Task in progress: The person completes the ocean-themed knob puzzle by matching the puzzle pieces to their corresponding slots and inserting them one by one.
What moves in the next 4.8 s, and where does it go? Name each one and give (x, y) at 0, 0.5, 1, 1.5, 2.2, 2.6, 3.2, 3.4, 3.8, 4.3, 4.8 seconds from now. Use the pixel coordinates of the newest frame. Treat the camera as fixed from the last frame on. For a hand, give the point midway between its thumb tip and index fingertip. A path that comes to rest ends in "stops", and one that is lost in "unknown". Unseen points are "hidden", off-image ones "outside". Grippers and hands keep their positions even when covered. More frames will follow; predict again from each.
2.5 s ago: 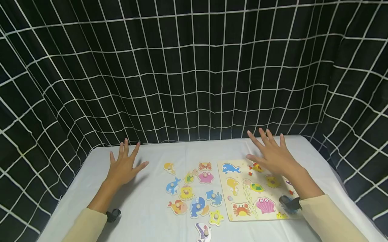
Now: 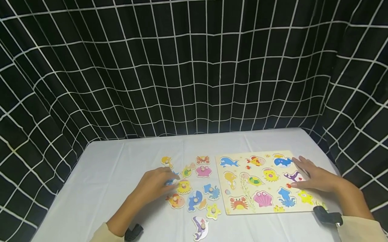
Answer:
yellow pufferfish puzzle piece: (184, 186) (184, 186) (185, 187) (185, 187) (189, 188) (199, 183) (213, 180) (218, 179) (232, 173) (249, 168) (256, 169)
left hand: (187, 177) (194, 180) (194, 179) (194, 179) (198, 179) (207, 175) (222, 172) (225, 171) (238, 167) (252, 162) (260, 163)

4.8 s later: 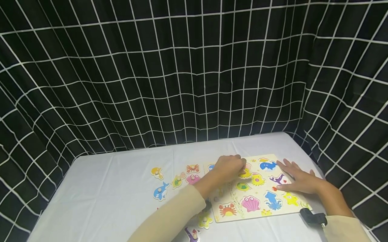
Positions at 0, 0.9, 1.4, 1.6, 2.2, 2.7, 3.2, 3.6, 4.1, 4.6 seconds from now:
yellow pufferfish puzzle piece: (245, 173) (256, 178) stops
left hand: (248, 167) (258, 171) (259, 173) (260, 173) (259, 174) (261, 172) (245, 170) (230, 167) (212, 168) (196, 176)

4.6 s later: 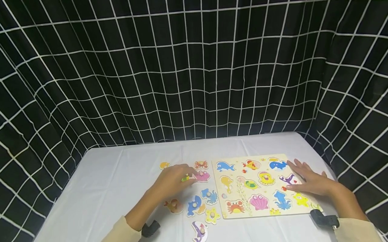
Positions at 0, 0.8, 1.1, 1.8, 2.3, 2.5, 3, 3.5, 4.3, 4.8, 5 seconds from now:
orange striped fish puzzle piece: (173, 206) (173, 206) (173, 206) (173, 206) (176, 207) (176, 207) (177, 209) (177, 207) (185, 188) (197, 180) (204, 179)
left hand: (205, 173) (186, 190) (186, 196) (186, 198) (185, 198) (186, 198) (186, 199) (185, 197) (193, 181) (204, 174) (211, 173)

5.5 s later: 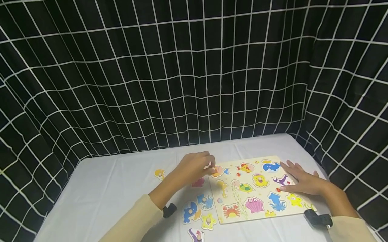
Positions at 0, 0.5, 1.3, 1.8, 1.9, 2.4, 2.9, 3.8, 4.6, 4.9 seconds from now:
orange striped fish puzzle piece: (216, 171) (225, 163) (241, 162) (245, 166) (246, 166) stops
left hand: (220, 166) (230, 159) (244, 158) (247, 161) (248, 162) (251, 164) stops

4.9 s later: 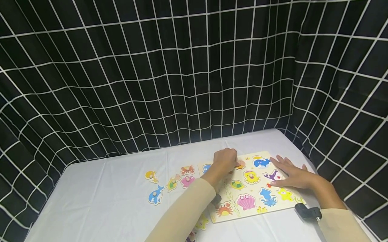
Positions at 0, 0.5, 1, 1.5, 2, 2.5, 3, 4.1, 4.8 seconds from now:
left hand: (242, 161) (242, 160) (241, 159) (230, 157) (224, 165) (216, 174) (207, 184) (209, 210) (208, 212)

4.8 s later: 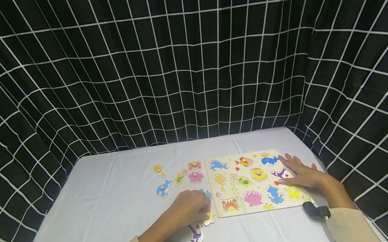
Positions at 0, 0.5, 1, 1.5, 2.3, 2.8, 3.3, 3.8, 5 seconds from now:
yellow starfish puzzle piece: (209, 217) (207, 218) (208, 217) (214, 202) (250, 193) (268, 193) (273, 192) (273, 193) (286, 192)
left hand: (215, 207) (216, 208) (215, 206) (220, 192) (253, 185) (269, 185) (278, 185) (276, 185) (286, 187)

